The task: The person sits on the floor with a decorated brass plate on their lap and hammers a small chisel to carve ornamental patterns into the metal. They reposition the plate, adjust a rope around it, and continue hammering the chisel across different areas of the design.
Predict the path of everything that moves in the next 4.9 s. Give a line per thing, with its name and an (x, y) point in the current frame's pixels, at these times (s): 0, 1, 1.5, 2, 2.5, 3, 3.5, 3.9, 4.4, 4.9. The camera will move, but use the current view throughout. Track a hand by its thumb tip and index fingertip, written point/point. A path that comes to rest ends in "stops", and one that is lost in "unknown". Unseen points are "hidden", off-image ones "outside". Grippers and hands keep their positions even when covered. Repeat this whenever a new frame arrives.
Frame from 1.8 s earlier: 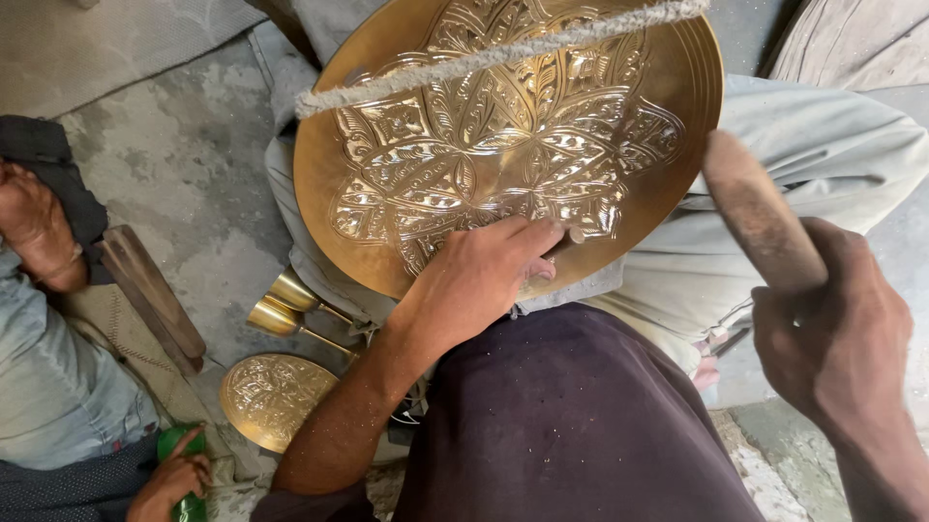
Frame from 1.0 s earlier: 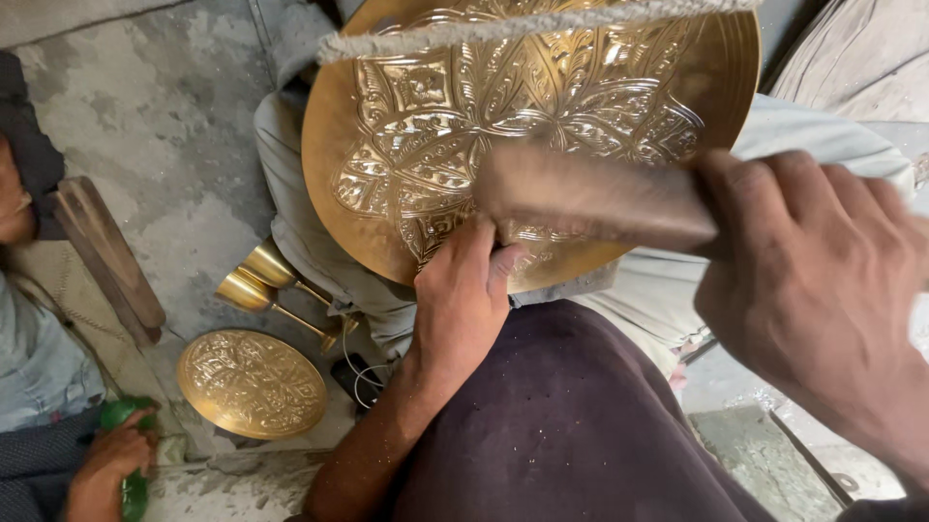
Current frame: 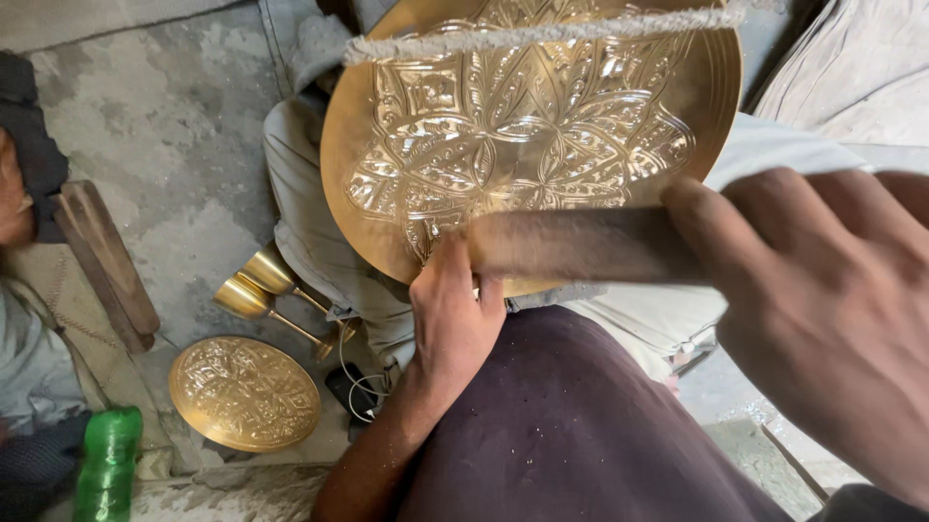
wooden mallet stick: (711, 246) (791, 259) (643, 191) (741, 229) (721, 244) (758, 266) (742, 259) (777, 254) (736, 267) (740, 276)
small metal chisel: (475, 281) (485, 234) (479, 244) (534, 224) (531, 227) (562, 234) stops
left hand: (497, 256)/(474, 229) (513, 233)/(496, 225) (513, 248)/(488, 243) (543, 253)/(527, 226) (536, 247)/(539, 216) (538, 248)/(577, 207) (544, 254)/(573, 226) (548, 255)/(570, 224) (542, 255)/(564, 223) (553, 266)/(564, 225)
right hand: (741, 253)/(689, 186) (800, 269)/(806, 222) (681, 213)/(670, 144) (758, 229)/(738, 197) (740, 240)/(713, 210) (761, 284)/(776, 236) (745, 287)/(760, 239) (718, 285)/(757, 242) (745, 276)/(739, 233) (743, 279)/(732, 245)

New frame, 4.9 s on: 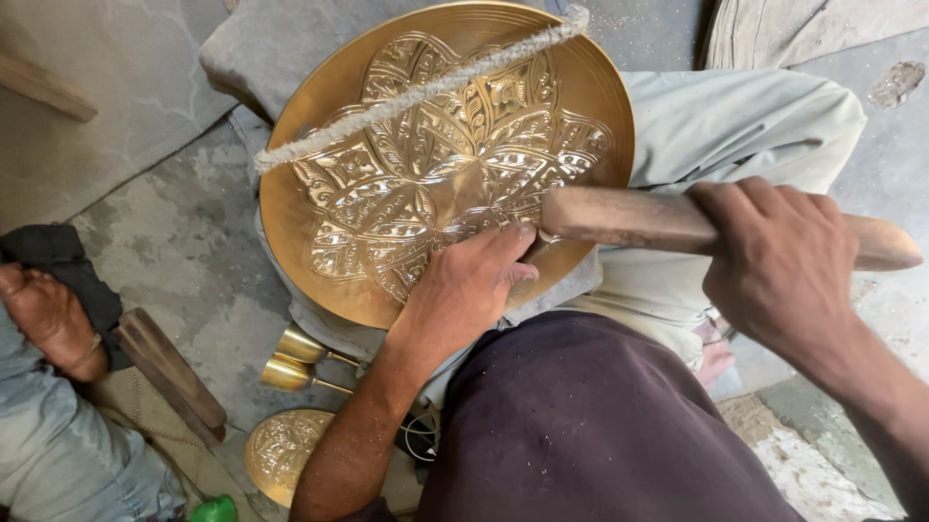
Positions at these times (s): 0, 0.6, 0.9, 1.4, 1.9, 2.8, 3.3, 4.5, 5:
wooden mallet stick: (726, 226) (728, 226) (722, 226) (733, 233) (728, 225) (753, 232) (729, 231) (700, 206) (629, 204)
small metal chisel: (534, 241) (528, 247) (525, 249) (518, 254) (523, 249) (523, 248) (523, 248) (496, 247) (493, 249)
left hand: (532, 271)/(528, 231) (530, 270)/(523, 238) (526, 270)/(521, 241) (532, 276)/(517, 248) (530, 270)/(524, 238) (526, 273)/(518, 245) (524, 275)/(517, 246) (513, 274)/(493, 239) (509, 270)/(488, 241)
right hand: (730, 228)/(707, 198) (735, 233)/(708, 192) (733, 238)/(704, 192) (730, 227)/(704, 196) (736, 237)/(716, 180) (739, 220)/(718, 189) (728, 220)/(702, 206) (691, 225)/(701, 184) (662, 218)/(640, 164)

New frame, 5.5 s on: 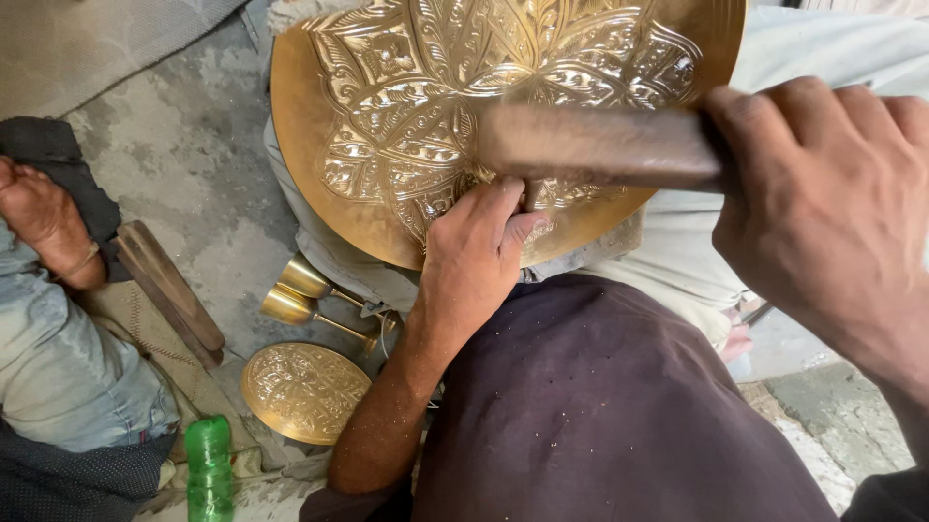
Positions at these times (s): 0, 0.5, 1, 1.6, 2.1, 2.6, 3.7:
wooden mallet stick: (711, 152) (713, 161) (706, 160) (691, 137) (713, 131) (649, 96) (674, 71)
left hand: (546, 217)/(524, 186) (542, 214)/(524, 187) (536, 214)/(520, 187) (533, 210)/(511, 189) (536, 207)/(515, 183) (530, 206)/(512, 178) (528, 204)/(507, 177)
right hand: (739, 152)/(728, 99) (714, 149)/(706, 108) (712, 142)/(685, 119) (708, 129)/(684, 85) (689, 112)/(679, 89) (695, 118)/(693, 36) (678, 126)/(686, 48)

